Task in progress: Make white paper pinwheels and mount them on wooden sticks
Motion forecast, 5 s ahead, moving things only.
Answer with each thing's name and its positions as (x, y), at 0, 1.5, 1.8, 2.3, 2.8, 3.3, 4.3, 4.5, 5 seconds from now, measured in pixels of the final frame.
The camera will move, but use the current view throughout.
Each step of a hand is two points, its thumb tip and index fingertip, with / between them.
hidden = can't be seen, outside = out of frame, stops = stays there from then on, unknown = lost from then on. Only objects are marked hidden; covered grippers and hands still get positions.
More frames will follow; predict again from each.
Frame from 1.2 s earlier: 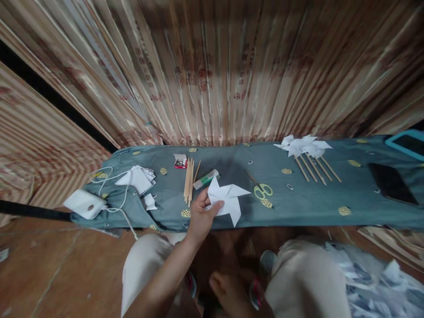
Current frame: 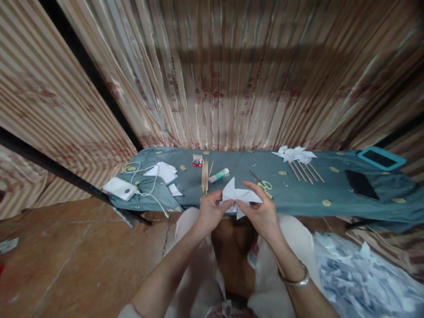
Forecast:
white paper pinwheel: (237, 198) (203, 176) (202, 176) (202, 177) (203, 177) (202, 176) (209, 176) (218, 174) (237, 163)
left hand: (238, 202)/(235, 197) (205, 176)/(204, 179) (204, 176)/(202, 179) (203, 176)/(201, 180) (203, 176)/(202, 180) (204, 176)/(202, 179) (211, 177)/(210, 180) (219, 174)/(218, 177) (239, 164)/(237, 166)
right hand: (238, 200)/(242, 184) (197, 161)/(196, 162) (193, 164)/(194, 161) (194, 165)/(194, 161) (194, 164)/(195, 161) (196, 160)/(195, 162) (235, 175)/(235, 178) (241, 183)/(240, 186) (245, 184)/(242, 187)

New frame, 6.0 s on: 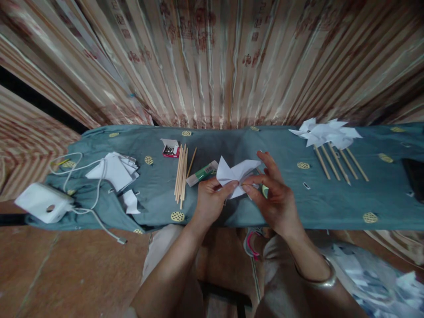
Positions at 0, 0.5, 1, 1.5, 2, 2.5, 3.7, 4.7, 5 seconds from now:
right hand: (244, 186)/(243, 187) (245, 187)/(244, 188) (246, 187)/(245, 188) (245, 189)/(245, 189) (246, 189)/(246, 190) (243, 187)/(243, 188) (241, 186)/(243, 185) (240, 183)/(240, 181) (239, 182)/(239, 180)

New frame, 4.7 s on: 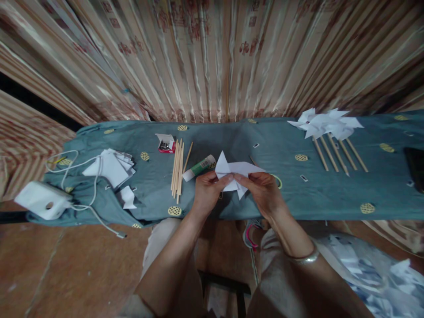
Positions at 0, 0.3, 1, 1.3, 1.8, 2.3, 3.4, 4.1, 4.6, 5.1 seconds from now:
white paper pinwheel: (235, 176) (234, 176) (236, 175) (234, 175) (236, 175) (245, 178) (251, 176) (239, 177) (233, 174) (233, 175)
small metal thumbtack: (233, 176) (232, 176) (235, 177) (234, 178) (235, 178) (245, 180) (251, 178) (240, 179) (236, 177) (236, 178)
left hand: (236, 177)/(233, 174) (234, 175)/(232, 173) (237, 178)/(233, 176) (236, 180)/(232, 178) (238, 179)/(232, 176) (248, 181)/(241, 181) (253, 182)/(245, 178) (243, 183)/(239, 178) (238, 180)/(235, 176) (239, 180)/(236, 175)
right hand: (233, 176)/(234, 174) (233, 176)/(234, 173) (235, 176)/(234, 174) (235, 178)/(235, 176) (236, 178)/(233, 174) (247, 180)/(243, 178) (254, 179)/(249, 174) (246, 176)/(250, 176) (240, 180)/(240, 177) (238, 179)/(236, 180)

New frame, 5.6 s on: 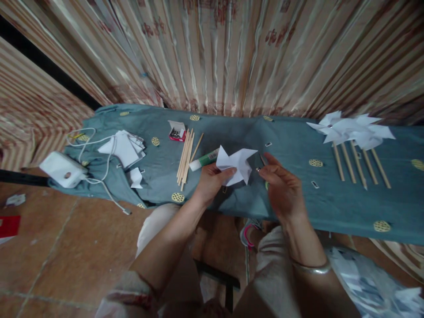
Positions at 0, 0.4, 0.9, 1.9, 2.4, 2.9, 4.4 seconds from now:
white paper pinwheel: (236, 165) (235, 167) (243, 171) (242, 176) stops
small metal thumbtack: (257, 170) hidden hidden hidden hidden hidden (238, 176)
left hand: (239, 170)/(236, 167) (240, 171)/(237, 168) (240, 177)/(226, 148) (239, 175)/(236, 176) stops
right hand: (257, 172)/(257, 176) (250, 170)/(252, 165) (244, 169)/(245, 167) (241, 175)/(243, 177) (241, 175)/(241, 177) stops

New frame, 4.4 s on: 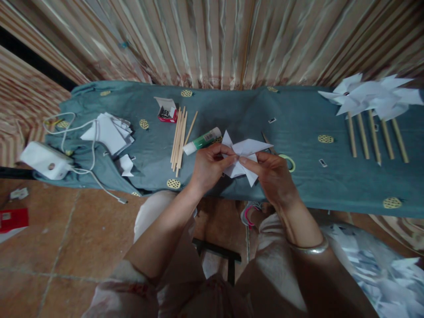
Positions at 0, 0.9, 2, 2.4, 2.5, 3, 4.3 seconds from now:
left hand: (239, 157)/(233, 159) (243, 159)/(240, 155) (242, 155)/(238, 154) (245, 156)/(242, 156) stops
right hand: (239, 159)/(239, 161) (242, 159)/(241, 162) (248, 160)/(246, 161) stops

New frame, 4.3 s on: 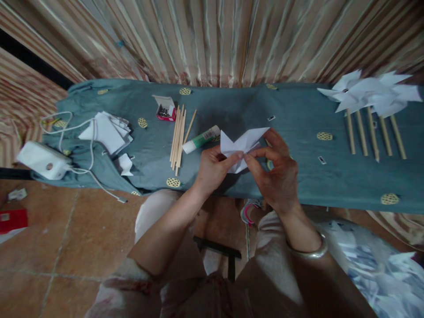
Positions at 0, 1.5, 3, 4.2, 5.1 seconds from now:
white paper pinwheel: (241, 150) (242, 157) (208, 136) (229, 150) (227, 153)
small metal thumbtack: (244, 155) hidden hidden (235, 156) (235, 156)
left hand: (246, 153)/(243, 154) (248, 161)/(242, 159) (209, 140)/(206, 140) (237, 153)/(233, 152) (235, 155)/(232, 153)
right hand: (247, 157)/(246, 160) (242, 160)/(248, 145) (237, 159)/(234, 161) (240, 158)/(237, 159) (238, 158)/(236, 157)

